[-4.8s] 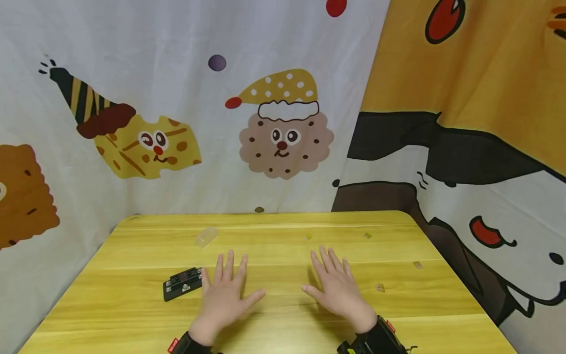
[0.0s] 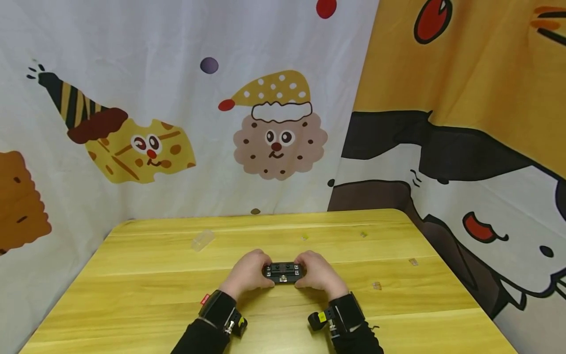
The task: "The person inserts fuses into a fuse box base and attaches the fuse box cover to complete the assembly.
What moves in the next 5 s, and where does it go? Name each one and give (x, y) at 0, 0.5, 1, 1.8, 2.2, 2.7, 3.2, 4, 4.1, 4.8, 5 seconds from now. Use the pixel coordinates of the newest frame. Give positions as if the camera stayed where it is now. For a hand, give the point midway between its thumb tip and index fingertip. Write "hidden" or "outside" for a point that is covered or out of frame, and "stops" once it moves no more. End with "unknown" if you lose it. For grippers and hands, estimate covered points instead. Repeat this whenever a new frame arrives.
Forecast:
small yellow-green blade fuse: (305, 237) (305, 237) (305, 237) (305, 237) (305, 237) (305, 237) (304, 238) (301, 239) (302, 238) (279, 246) (276, 252)
right hand: (297, 278) (297, 280) (296, 275) (309, 243) (310, 239) (308, 238) (307, 239) (308, 238) (307, 237) (284, 245) (282, 251)

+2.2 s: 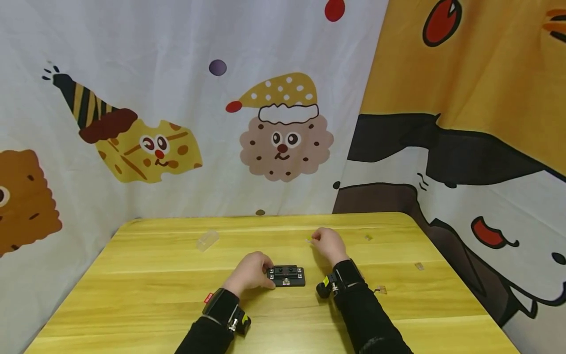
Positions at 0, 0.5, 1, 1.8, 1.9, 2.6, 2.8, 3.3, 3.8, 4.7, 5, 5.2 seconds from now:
small yellow-green blade fuse: (310, 241) (310, 241) (309, 240) (306, 240) (307, 239) (284, 247) (281, 253) (279, 262) (277, 265) stops
right hand: (315, 241) (312, 240) (312, 241) (312, 240) (312, 239) (289, 247) (286, 252) (284, 262) (281, 264) stops

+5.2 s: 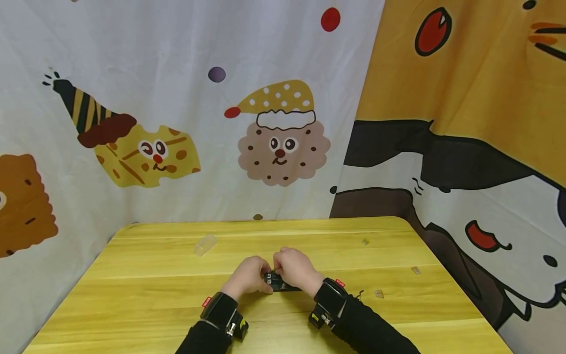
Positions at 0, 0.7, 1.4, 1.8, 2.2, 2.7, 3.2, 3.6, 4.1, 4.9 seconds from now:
right hand: (280, 273) (280, 273) (285, 271) (312, 267) (343, 271) (371, 283) (386, 293) (387, 295) (383, 295) (382, 292)

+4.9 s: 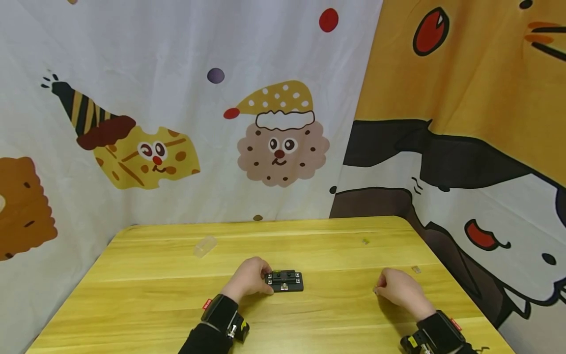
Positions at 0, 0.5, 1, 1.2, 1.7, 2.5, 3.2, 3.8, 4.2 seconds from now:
small orange blade fuse: (375, 290) (362, 288) (345, 285) (335, 283) (315, 275) (296, 268) (290, 269) stops
right hand: (382, 292) (369, 287) (352, 283) (343, 282) (321, 275) (300, 270) (294, 270) stops

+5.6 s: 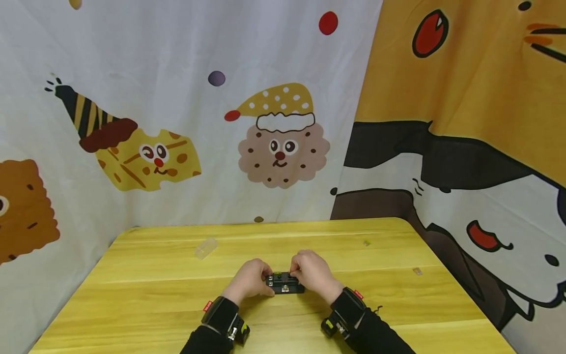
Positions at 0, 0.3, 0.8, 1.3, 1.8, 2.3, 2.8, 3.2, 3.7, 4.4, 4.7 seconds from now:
right hand: (295, 276) (294, 273) (314, 263) (347, 248) (362, 239) (368, 238) (372, 241) (370, 243) (371, 245) (368, 248) (361, 246)

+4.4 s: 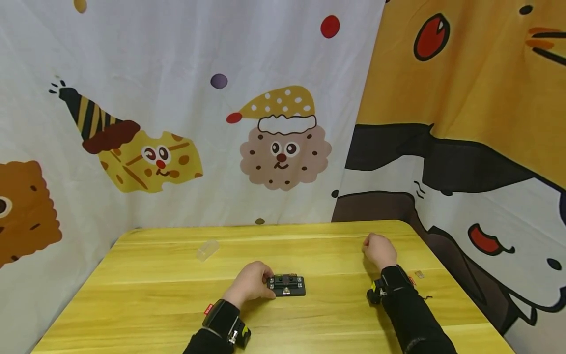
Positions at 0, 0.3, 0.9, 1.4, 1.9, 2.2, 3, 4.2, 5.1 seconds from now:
small yellow-green blade fuse: (363, 247) (356, 247) (338, 248) (317, 254) (297, 262) (289, 267) (279, 279) stops
right hand: (369, 250) (362, 249) (342, 248) (320, 255) (300, 262) (293, 267) (282, 281) (281, 284) (281, 286)

